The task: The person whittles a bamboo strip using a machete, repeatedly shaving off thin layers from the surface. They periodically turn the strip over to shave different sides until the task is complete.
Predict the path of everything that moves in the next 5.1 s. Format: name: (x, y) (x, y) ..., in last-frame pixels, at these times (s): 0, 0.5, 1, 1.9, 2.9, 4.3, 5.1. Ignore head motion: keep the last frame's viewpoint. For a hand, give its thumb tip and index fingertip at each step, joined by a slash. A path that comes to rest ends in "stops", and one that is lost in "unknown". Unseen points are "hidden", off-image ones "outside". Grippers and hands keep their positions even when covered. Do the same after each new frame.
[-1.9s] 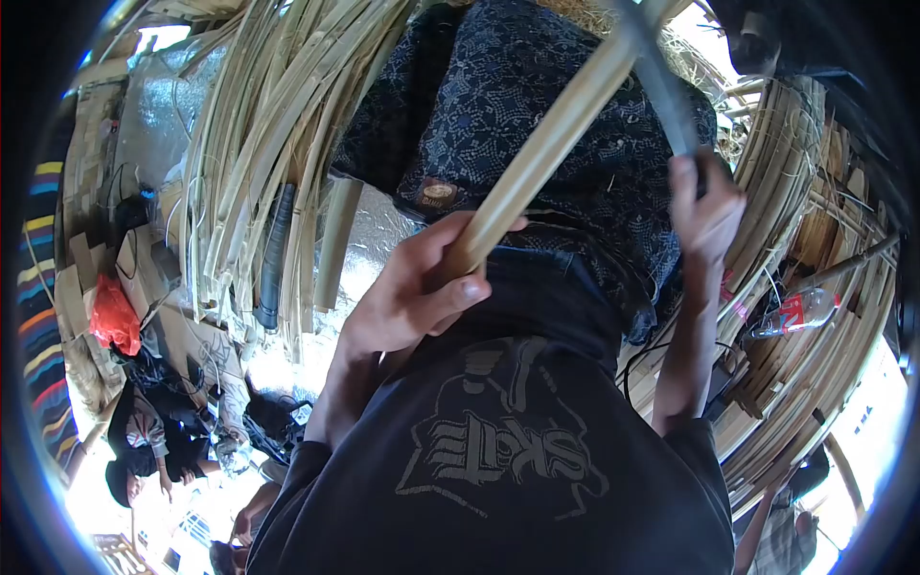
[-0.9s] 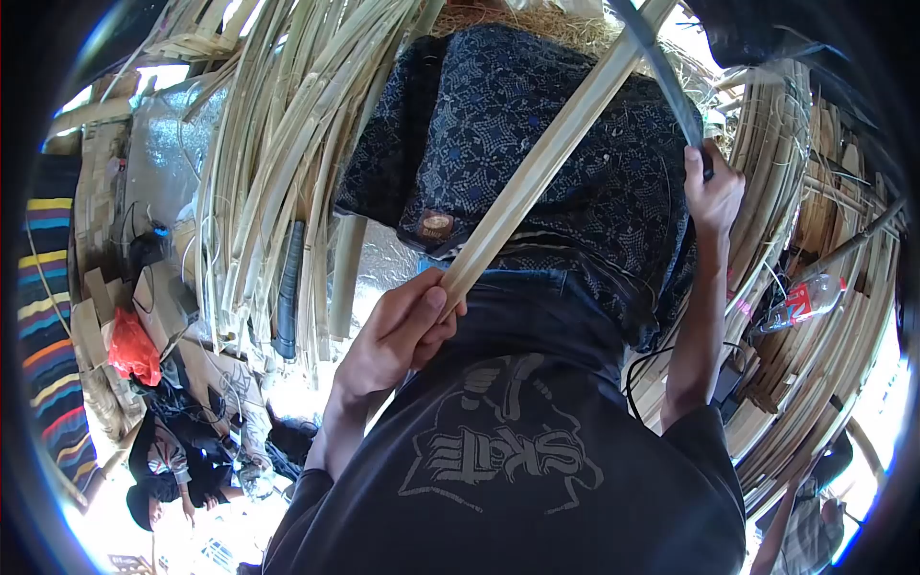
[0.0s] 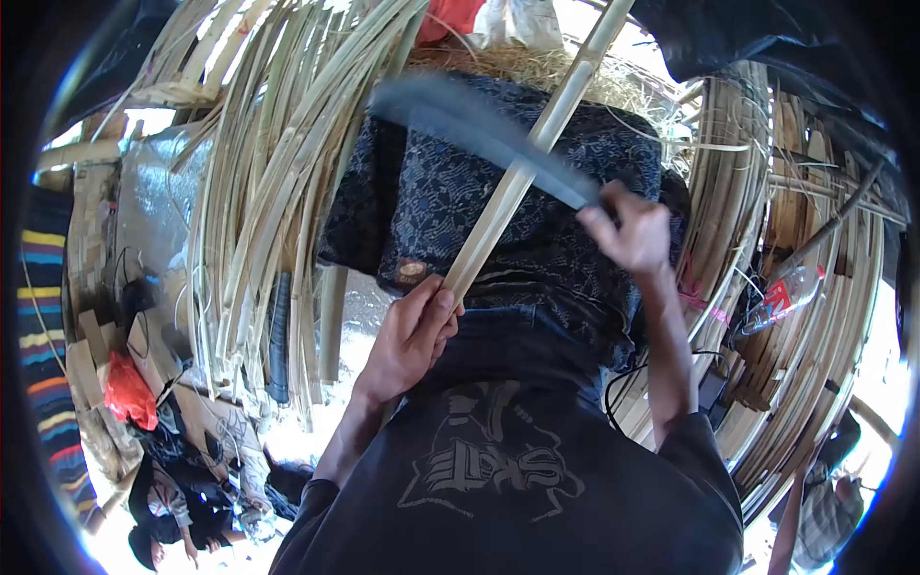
long pale bamboo strip: (515, 184) (515, 161) (565, 140) (569, 112) (566, 129) (554, 113) (472, 135)
machete with black handle: (503, 141) (591, 63) (646, 64) (458, 234) (743, 19) (509, 82) (637, 52)
left hand: (447, 288)/(456, 313) (427, 298)/(435, 331) (441, 289)/(447, 322) (486, 244)/(495, 259) (396, 318)/(398, 352) (481, 256)/(459, 261) (418, 281)/(421, 288)
right hand: (577, 212)/(604, 202) (631, 162)/(639, 164) (651, 167)/(639, 184) (530, 259)/(575, 237) (726, 62)/(703, 79) (573, 161)/(606, 159) (654, 114)/(664, 132)

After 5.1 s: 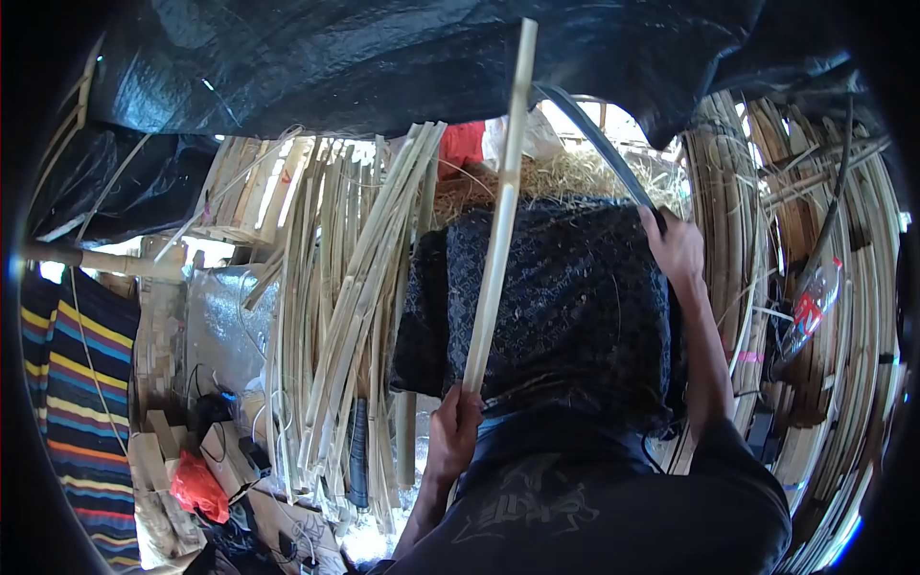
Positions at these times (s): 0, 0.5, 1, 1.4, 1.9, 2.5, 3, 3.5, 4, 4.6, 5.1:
long pale bamboo strip: (494, 273) (539, 262) (540, 251) (512, 282) (523, 280) (415, 291) (420, 309) (442, 355) (447, 315) (442, 320) (443, 311)
machete with black handle: (607, 152) (458, 382) (463, 380) (645, 128) (483, 320) (677, 148) (529, 271) (520, 290) (533, 342) stops
left hand: (472, 397)/(476, 402) (499, 356)/(510, 388) (501, 353)/(513, 384) (465, 404)/(476, 432) (502, 377)/(505, 380) (419, 393)/(436, 403) (435, 368)/(433, 370) (448, 385)/(447, 379) (429, 358)/(462, 374) (436, 357)/(465, 376) (432, 357)/(468, 370)
right hand: (635, 206)/(651, 215) (530, 380)/(559, 346) (532, 371)/(562, 342) (659, 200)/(655, 222) (546, 342)/(577, 319) (679, 212)/(670, 241) (576, 305)/(587, 271) (570, 315)/(581, 294) (585, 354)/(592, 327) (588, 350)/(595, 324) (594, 346)/(604, 334)

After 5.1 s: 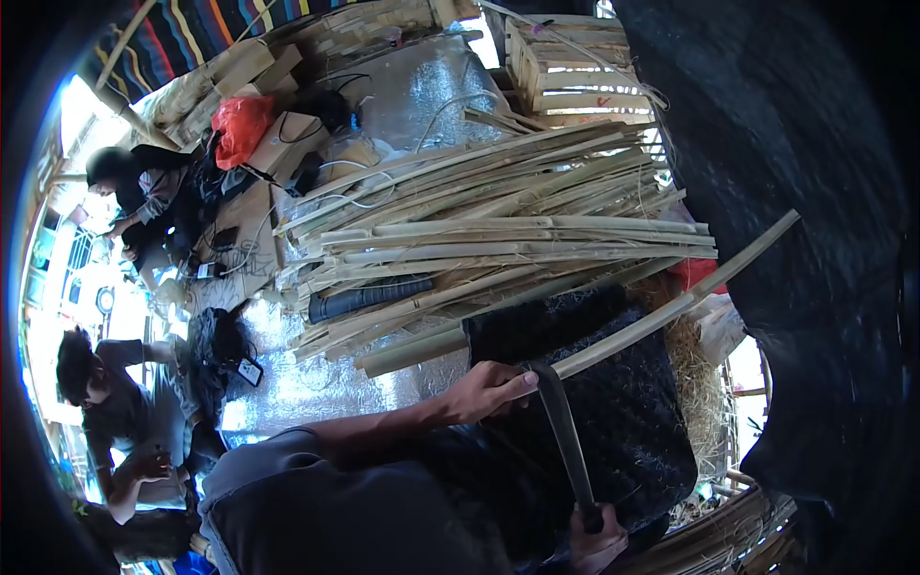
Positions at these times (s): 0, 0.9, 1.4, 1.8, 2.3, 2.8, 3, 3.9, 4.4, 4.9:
long pale bamboo strip: (578, 362) (665, 465) (648, 485) (643, 459) (641, 437) (639, 468) (669, 503) (709, 506) (694, 511) (692, 502)
machete with black handle: (569, 446) (671, 387) (728, 472) (688, 452) (687, 469) (749, 513) (758, 532) (759, 511) (729, 474) (718, 489)
left hand: (533, 374)/(523, 402) (572, 471)/(575, 454) (574, 470)/(573, 462) (577, 458)/(571, 454) (569, 437)/(564, 432) (555, 448)/(551, 441) (554, 454)/(544, 452) (615, 505)/(619, 489) (611, 508)/(598, 507) (634, 504)/(620, 503)
right hand: (581, 503)/(593, 506) (596, 486)/(604, 480) (672, 540)/(634, 533) (638, 531)/(602, 529) (645, 535)/(611, 535) (683, 548)/(674, 531) (697, 535)/(705, 527) (680, 523)/(677, 514) (649, 531)/(659, 513) (650, 537)/(682, 530)

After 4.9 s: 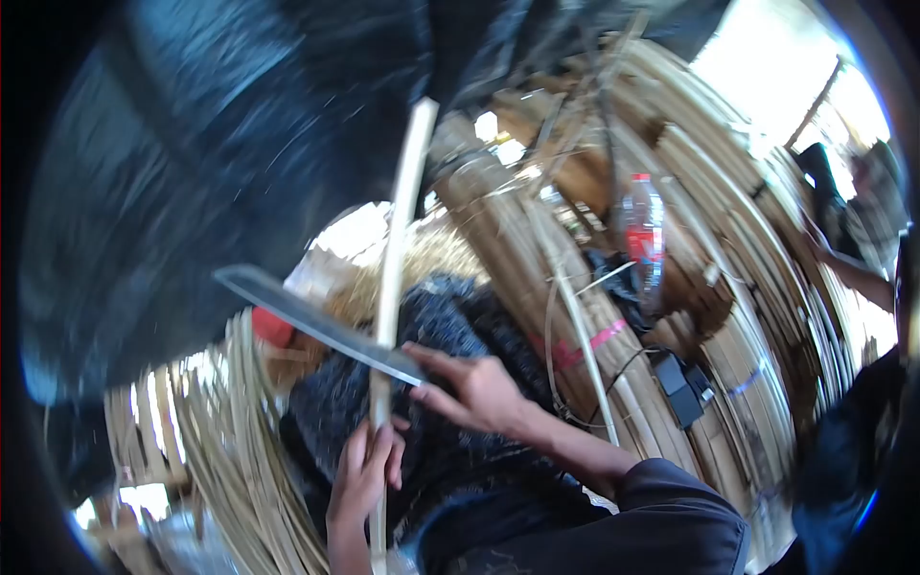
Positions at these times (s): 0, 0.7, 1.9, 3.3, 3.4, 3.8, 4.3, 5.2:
long pale bamboo strip: (384, 342) (368, 373) (314, 467) (336, 440) (341, 443) (342, 438) (359, 470) (369, 468)
machete with black handle: (342, 339) (319, 405) (301, 456) (311, 433) (321, 429) (339, 450) (330, 266) (336, 252)
left hand: (387, 425)/(403, 427) (378, 426)/(394, 433) (324, 486)/(345, 490) (356, 492)/(377, 506) (363, 495)/(383, 509) (371, 503)/(391, 517) (402, 543)/(392, 537) (399, 539)/(407, 546)
right hand: (415, 394)/(414, 342) (393, 417)/(418, 385) (350, 435)/(365, 395) (360, 419)/(376, 373) (363, 399)/(378, 353) (377, 422)/(394, 379) (375, 298)/(403, 310) (377, 278)/(406, 280)

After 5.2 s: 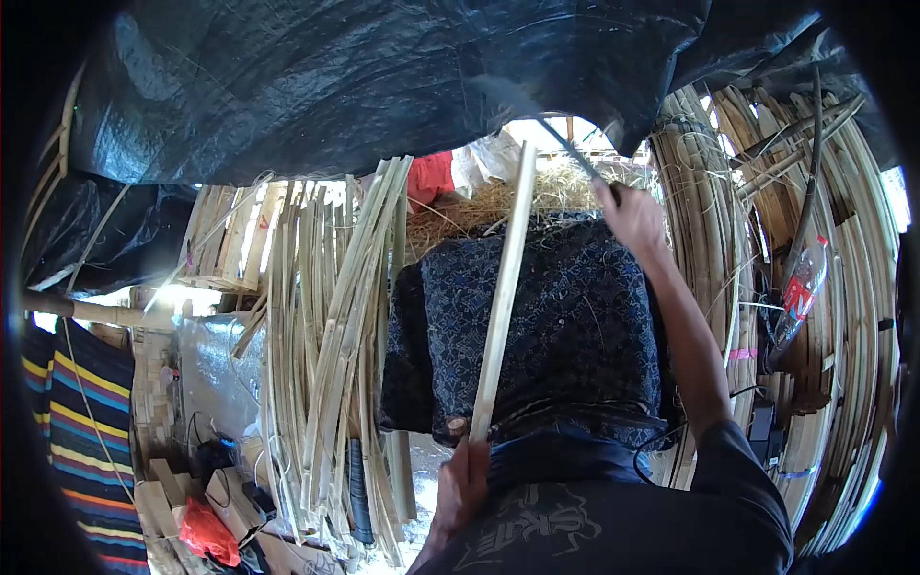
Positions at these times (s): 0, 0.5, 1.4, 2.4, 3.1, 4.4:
long pale bamboo strip: (492, 359) (494, 319) (483, 359) (489, 367) (497, 340) (483, 342)
machete with black handle: (561, 141) (460, 273) (623, 127) (624, 140) (458, 213) (474, 213)
left hand: (479, 444)/(479, 454) (487, 382)/(494, 403) (475, 430)/(482, 447) (477, 445)/(485, 454) (484, 422)/(495, 438) (483, 379)/(497, 392)
right hand: (596, 185)/(611, 203) (527, 310)/(561, 299) (642, 189)/(638, 232) (639, 182)/(636, 225) (515, 273)/(529, 267) (538, 246)/(576, 243)

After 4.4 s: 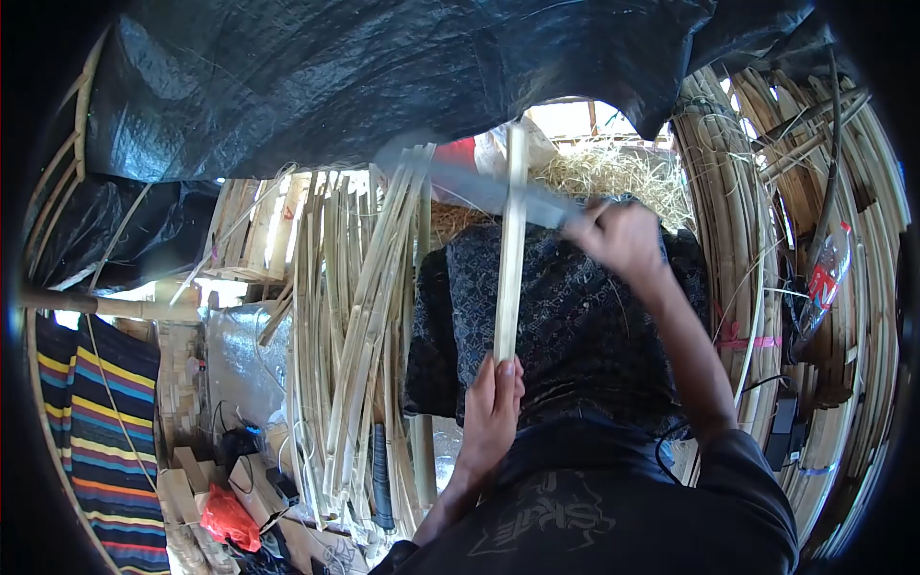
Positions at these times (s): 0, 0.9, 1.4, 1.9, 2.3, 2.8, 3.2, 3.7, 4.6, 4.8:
long pale bamboo strip: (506, 323) (524, 320) (516, 300) (490, 344) (507, 323) (515, 335) (504, 326) (499, 328) (495, 342) (505, 334)
machete with black handle: (496, 196) (551, 156) (450, 301) (623, 99) (468, 295) (458, 384) (469, 365) (543, 179) (618, 129) (605, 180)
left hand: (506, 361)/(519, 375) (522, 373)/(538, 368) (513, 368)/(523, 362) (491, 421)/(501, 430) (508, 376)/(523, 385) (516, 391)/(523, 394) (506, 387)/(519, 391) (500, 385)/(514, 394) (504, 434)/(498, 417) (504, 398)/(519, 404)
right hand: (561, 228)/(599, 225) (541, 246)/(545, 247) (526, 342)/(550, 318) (645, 149)/(650, 171) (544, 324)/(569, 307) (523, 390)/(544, 353) (532, 348)/(556, 310) (602, 257)/(611, 269) (640, 178)/(655, 204) (632, 228)/(644, 254)

